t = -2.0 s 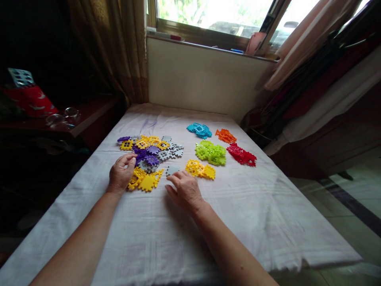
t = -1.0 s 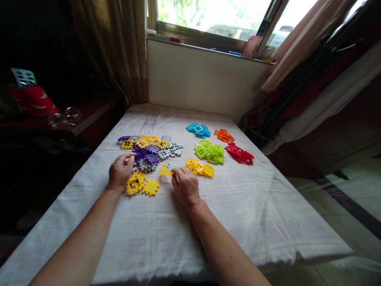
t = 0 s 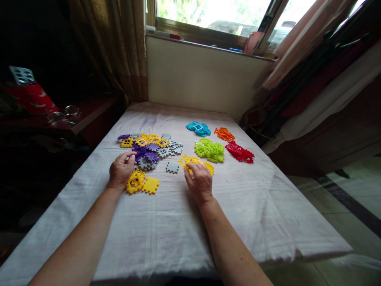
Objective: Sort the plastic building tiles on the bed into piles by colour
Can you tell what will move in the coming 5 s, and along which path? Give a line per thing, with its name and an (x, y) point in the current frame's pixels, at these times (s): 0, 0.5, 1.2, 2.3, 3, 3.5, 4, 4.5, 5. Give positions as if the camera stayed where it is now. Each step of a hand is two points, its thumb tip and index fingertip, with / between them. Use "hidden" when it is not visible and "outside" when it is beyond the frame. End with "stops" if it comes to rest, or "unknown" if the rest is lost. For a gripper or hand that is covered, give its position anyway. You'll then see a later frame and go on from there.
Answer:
solid yellow square tile: (151, 185) (151, 185) (152, 188) (203, 165) (203, 165) hidden hidden hidden hidden
yellow openwork tile: (136, 180) (136, 180) (136, 180) (136, 180) (156, 177) (205, 162) (200, 162) hidden hidden
yellow square window tile: hidden hidden (138, 192) (138, 192) (138, 192) (157, 171) (152, 171) (168, 158) (201, 157)
left hand: (133, 156)/(135, 155) (130, 154)/(132, 153) (128, 154)/(131, 153) (139, 159)/(142, 155) (150, 160)/(153, 157) (154, 174)/(154, 168) (152, 181)/(153, 172) (162, 163)/(161, 164) (194, 158)/(193, 159)
right hand: (187, 170)/(186, 166) (204, 168)/(203, 165) (155, 193)/(155, 183) (173, 181)/(173, 174) (149, 191)/(155, 181) (201, 169)/(204, 162) (199, 170)/(200, 163) (206, 165)/(206, 160) (206, 164)/(205, 160)

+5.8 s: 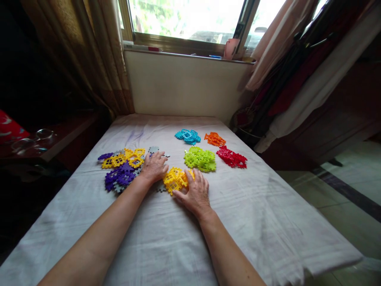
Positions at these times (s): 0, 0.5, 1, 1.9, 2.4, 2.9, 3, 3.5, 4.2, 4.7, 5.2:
pile of yellow tiles: (179, 180) (176, 177) (170, 169) (164, 161) (167, 152) (168, 142) stops
bunch of grey tiles: (158, 160) (147, 172) (146, 183) (146, 183) (141, 175) stops
left hand: (166, 165)/(168, 160) (158, 170)/(161, 166) (157, 185)/(158, 176) (157, 184)/(156, 168) (158, 185)/(157, 171) (159, 184)/(159, 172) (160, 184)/(159, 172) (159, 184)/(157, 170) (122, 163)/(123, 157) (123, 171)/(121, 162) (129, 163)/(126, 157)
right hand: (174, 190)/(185, 171) (171, 187)/(177, 172) (170, 176)/(175, 166) (157, 168)/(163, 158) (161, 156)/(166, 150) (161, 144)/(166, 141) (161, 143)/(165, 140) (157, 151)/(154, 148) (156, 155)/(153, 154) (172, 153)/(171, 153) (180, 148)/(177, 147)

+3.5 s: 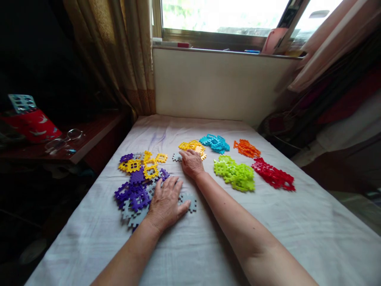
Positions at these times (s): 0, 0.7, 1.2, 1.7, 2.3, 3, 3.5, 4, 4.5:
yellow square frame tile: (151, 171) (151, 171) (151, 171) (154, 167) (189, 145) (188, 145) hidden hidden hidden
yellow square lattice tile: (133, 165) (133, 165) (133, 165) (133, 165) (133, 165) (134, 166) (142, 165) (180, 147) (185, 145)
left hand: (187, 200)/(184, 182) (149, 172)/(149, 165) (147, 179)/(144, 168) (155, 172)/(151, 164) (190, 150)/(187, 144) (139, 168)/(133, 161) (141, 163)/(139, 161) (180, 146)/(177, 146) (174, 150)/(173, 149)
right hand: (183, 158)/(178, 154) (182, 163)/(177, 161) (203, 165)/(201, 163) (212, 159)/(208, 157) (212, 158)/(210, 157) (211, 159)/(208, 157) stops

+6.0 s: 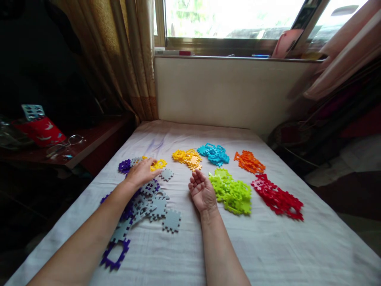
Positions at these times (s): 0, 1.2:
yellow cut-out tile: (149, 162) (180, 154)
left hand: (160, 170)/(156, 163) (146, 162)/(142, 164)

